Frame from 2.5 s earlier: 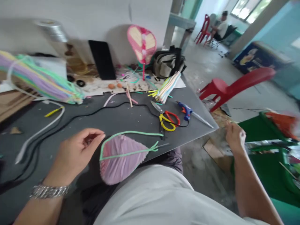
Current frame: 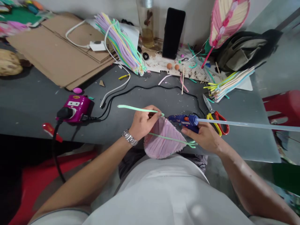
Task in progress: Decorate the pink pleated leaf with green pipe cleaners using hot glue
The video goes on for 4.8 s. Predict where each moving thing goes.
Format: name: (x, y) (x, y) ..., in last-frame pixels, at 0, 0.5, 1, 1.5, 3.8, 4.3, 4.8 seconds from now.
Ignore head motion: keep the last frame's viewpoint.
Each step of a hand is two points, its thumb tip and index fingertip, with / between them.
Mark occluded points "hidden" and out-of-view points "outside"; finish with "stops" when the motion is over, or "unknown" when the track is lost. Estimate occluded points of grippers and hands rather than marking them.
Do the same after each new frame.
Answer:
pink pleated leaf: (163, 138) (162, 139) (165, 141) (165, 141) (169, 149) (170, 146) (168, 146)
long green pipe cleaner: (145, 111) (147, 109) (185, 122) (185, 124) (192, 122) (193, 126) (186, 123)
blue hot glue gun: (187, 121) (212, 111) (258, 123) (254, 125) stops
scissors with red and yellow handles: (214, 117) (214, 117) (214, 117) (214, 117) (214, 117) (217, 118) (249, 143)
left hand: (160, 113)/(160, 115) (162, 113)/(162, 115) (164, 119)/(165, 118) (160, 120)/(159, 118) (174, 125)/(168, 123) (171, 123)/(167, 127) (169, 122)/(167, 123)
right hand: (182, 130)/(183, 128) (205, 119)/(205, 119) (250, 119)/(250, 126) (194, 132)/(191, 133) (226, 131)/(225, 132) (216, 119)/(220, 123) (230, 150)/(233, 129)

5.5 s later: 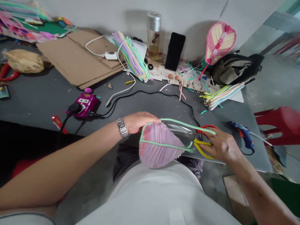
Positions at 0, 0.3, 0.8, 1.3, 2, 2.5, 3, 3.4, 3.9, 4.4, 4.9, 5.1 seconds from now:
long green pipe cleaner: (180, 123) (182, 127) (183, 128) (181, 128) (184, 130) (184, 130) (183, 128) (183, 128) (181, 129) (181, 129) (182, 127) (180, 130)
scissors with red and yellow handles: (195, 136) (193, 136) (192, 133) (198, 127) (188, 132) (188, 133) (192, 132) (188, 133) (189, 132) (187, 134) stops
right hand: (199, 143)/(198, 133) (196, 142)/(195, 134) (197, 139)/(195, 131) (202, 133)/(202, 125) (193, 137)/(193, 129) (192, 133)/(193, 131) (195, 131)/(199, 134) (192, 133)/(198, 134) (193, 132)/(199, 134) (190, 137)/(195, 138) stops

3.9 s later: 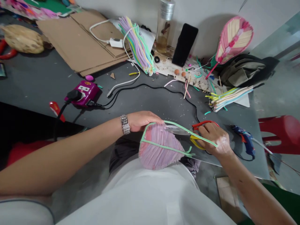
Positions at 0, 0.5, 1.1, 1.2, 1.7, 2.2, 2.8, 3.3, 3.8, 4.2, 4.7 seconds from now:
right hand: (195, 132)/(201, 135) (191, 137)/(195, 138) (192, 134)/(197, 136) (191, 135)/(195, 136) (191, 134)/(195, 136) (190, 135)/(192, 138) (190, 134)/(196, 138) (190, 136)/(193, 139) (189, 137)/(192, 139) (190, 136)/(191, 138) (194, 139)/(193, 140)

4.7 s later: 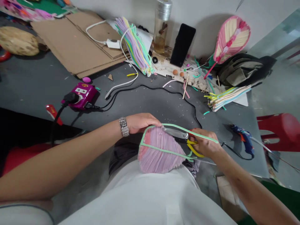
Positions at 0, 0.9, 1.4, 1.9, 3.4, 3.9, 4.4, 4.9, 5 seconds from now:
pink pleated leaf: (159, 150) (159, 153) (158, 153) (158, 151) (152, 149) (158, 147) (158, 141) (157, 138) (156, 138)
long green pipe cleaner: (183, 129) (183, 132) (183, 131) (187, 129) (175, 138) (166, 128) (164, 124) (162, 124) (161, 123)
scissors with red and yellow handles: (187, 136) (183, 135) (184, 135) (202, 120) (187, 112) stops
left hand: (164, 128)/(163, 131) (164, 129)/(161, 132) (164, 128)/(162, 132) (162, 125)/(159, 132) (155, 125)/(156, 129) (161, 126)/(160, 130) (162, 124)/(162, 125) (157, 118)/(158, 124) (156, 118)/(157, 124)
right hand: (194, 139)/(192, 141) (188, 132)/(190, 135) (191, 132)/(191, 135) (200, 124)/(206, 123) (251, 177)/(248, 177) (170, 134)/(168, 135) (171, 132)/(170, 140) (167, 134)/(166, 137) (167, 133)/(166, 138)

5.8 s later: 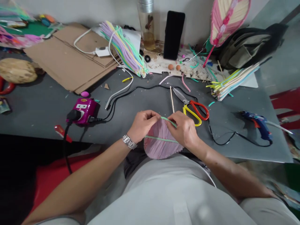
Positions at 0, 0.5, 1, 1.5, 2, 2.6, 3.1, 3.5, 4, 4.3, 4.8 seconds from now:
pink pleated leaf: (161, 139) (160, 140) (161, 140) (161, 142) (161, 142) (161, 143) (161, 144) stops
left hand: (161, 117)/(160, 120) (160, 117)/(160, 121) (161, 117)/(160, 120) (162, 118)/(163, 121) (162, 120)/(164, 122) (161, 121)/(163, 124) (163, 120)/(164, 123) (163, 121)/(164, 123) (160, 125)/(164, 124) (164, 125)/(164, 126) (164, 125)/(163, 127)
right hand: (168, 122)/(168, 124) (169, 121)/(168, 125) (169, 123)/(168, 125) (168, 122)/(167, 127) (170, 124)/(167, 127) (166, 123)/(169, 128) (168, 126)/(166, 127) (166, 125)/(167, 127) (167, 126)/(166, 126) (171, 128)/(170, 129) (168, 128)/(169, 130)

